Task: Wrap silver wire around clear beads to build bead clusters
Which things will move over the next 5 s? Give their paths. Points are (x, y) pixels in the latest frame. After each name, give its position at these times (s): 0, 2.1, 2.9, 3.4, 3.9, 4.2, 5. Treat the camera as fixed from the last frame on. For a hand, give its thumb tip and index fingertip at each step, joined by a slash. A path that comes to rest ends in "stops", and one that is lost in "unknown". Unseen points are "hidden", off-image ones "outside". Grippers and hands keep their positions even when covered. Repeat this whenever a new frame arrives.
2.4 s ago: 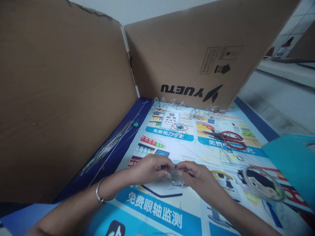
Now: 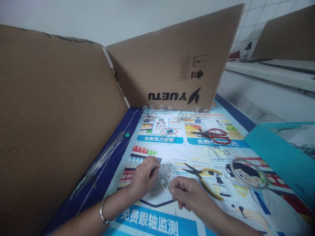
clear bead cluster on silver wire: (164, 176) (169, 180) (168, 181) (167, 179) (169, 180) (169, 180) (168, 185)
left hand: (156, 167)/(160, 171) (161, 185)/(161, 186) (161, 185)/(163, 186) (155, 176)/(161, 180) (158, 180)/(164, 183) (160, 182)/(163, 183) (161, 196)/(164, 201)
right hand: (169, 188)/(172, 194) (179, 179)/(177, 180) (176, 189)/(176, 184) (175, 188)/(178, 187) (174, 188)/(177, 189) (175, 186)/(178, 189) (177, 191)/(179, 192)

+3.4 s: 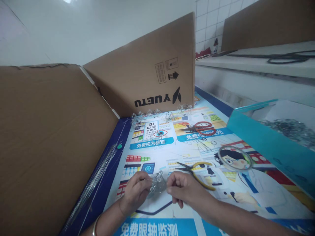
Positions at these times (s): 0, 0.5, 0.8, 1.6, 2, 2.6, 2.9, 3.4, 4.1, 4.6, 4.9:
clear bead cluster on silver wire: (158, 183) (160, 183) (160, 183) (160, 188) (160, 188) (160, 189) (160, 187) (160, 189) (161, 190) (163, 186) (162, 188)
left hand: (146, 182)/(152, 185) (150, 186)/(155, 187) (152, 187)/(156, 187) (153, 202)/(156, 205) (153, 202)/(156, 207) (151, 197)/(157, 189) (150, 200)/(154, 205) (155, 203)/(159, 206) (159, 211)/(162, 211) (157, 196)/(161, 199) (153, 194)/(159, 194)
right hand: (167, 189)/(170, 188) (166, 190)/(170, 190) (167, 188)/(170, 190) (170, 192)/(171, 193) (171, 194)/(172, 195) (173, 196)/(170, 197) (172, 196)/(172, 197) (170, 188)/(166, 191) (169, 189)/(166, 187) (171, 190)/(169, 187) (171, 191)/(167, 188)

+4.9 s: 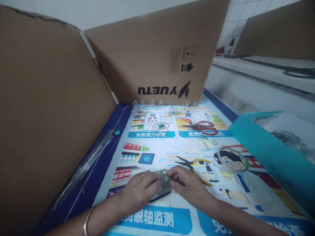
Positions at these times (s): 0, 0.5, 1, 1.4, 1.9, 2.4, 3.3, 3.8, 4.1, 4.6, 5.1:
clear bead cluster on silver wire: (163, 179) (164, 181) (164, 181) (163, 181) (163, 180) (165, 178) (162, 189) (162, 191) (163, 191) (163, 192) (161, 195)
left hand: (155, 184)/(160, 184) (154, 184)/(160, 185) (154, 185)/(161, 184) (153, 186)/(160, 184) (152, 186)/(160, 183) (155, 188)/(164, 185) (158, 184)/(166, 178) (157, 182)/(158, 183) (158, 183)/(158, 185) (157, 185)/(158, 185) (155, 186)/(161, 188)
right hand: (171, 183)/(168, 179) (171, 183)/(169, 181) (172, 183)/(172, 181) (172, 189)/(168, 188) (172, 184)/(169, 190) (175, 183)/(169, 184) (174, 185)/(167, 187) (170, 186)/(171, 195) (171, 193)/(171, 199) (181, 202)/(170, 196) (180, 212)/(169, 201)

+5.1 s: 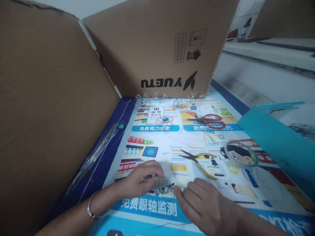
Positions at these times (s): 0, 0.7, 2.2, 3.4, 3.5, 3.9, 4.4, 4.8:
clear bead cluster on silver wire: (165, 187) (167, 191) (167, 193) (170, 191) (170, 192) (171, 196) (171, 190) (171, 190)
left hand: (159, 178)/(164, 181) (164, 197)/(167, 185) (163, 189)/(167, 192) (159, 189)/(164, 195) (160, 189)/(165, 195) (164, 195)/(165, 196) (164, 194)/(165, 195) (162, 191)/(168, 195)
right hand: (184, 204)/(173, 193) (181, 189)/(177, 194) (175, 203)/(173, 196) (177, 198)/(172, 192) (176, 204)/(173, 193) (178, 200)/(173, 190) (175, 180)/(169, 183) (177, 188)/(175, 184)

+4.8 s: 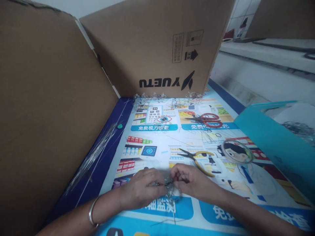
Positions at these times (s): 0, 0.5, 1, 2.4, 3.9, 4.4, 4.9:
left hand: (161, 189)/(167, 193) (160, 182)/(165, 183) (162, 183)/(161, 181) (160, 187)/(160, 182) (163, 187)/(160, 183) (161, 174)/(163, 174) (160, 171)/(164, 173)
right hand: (175, 186)/(173, 182) (174, 175)/(176, 183) (172, 181)/(175, 185) (177, 176)/(176, 178) (175, 183)/(177, 184) stops

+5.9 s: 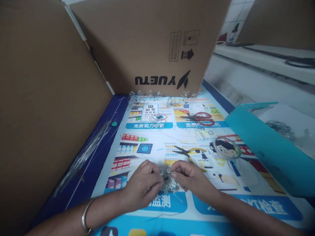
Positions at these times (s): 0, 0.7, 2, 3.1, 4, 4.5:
left hand: (159, 183)/(163, 186) (158, 182)/(163, 185) (154, 182)/(169, 178) (156, 179)/(163, 185) (155, 183)/(161, 183) (154, 179)/(160, 179)
right hand: (170, 173)/(172, 173) (175, 176)/(174, 170) (176, 168)/(174, 171) (176, 168)/(175, 171) (176, 177)/(174, 180) (176, 188)/(172, 172)

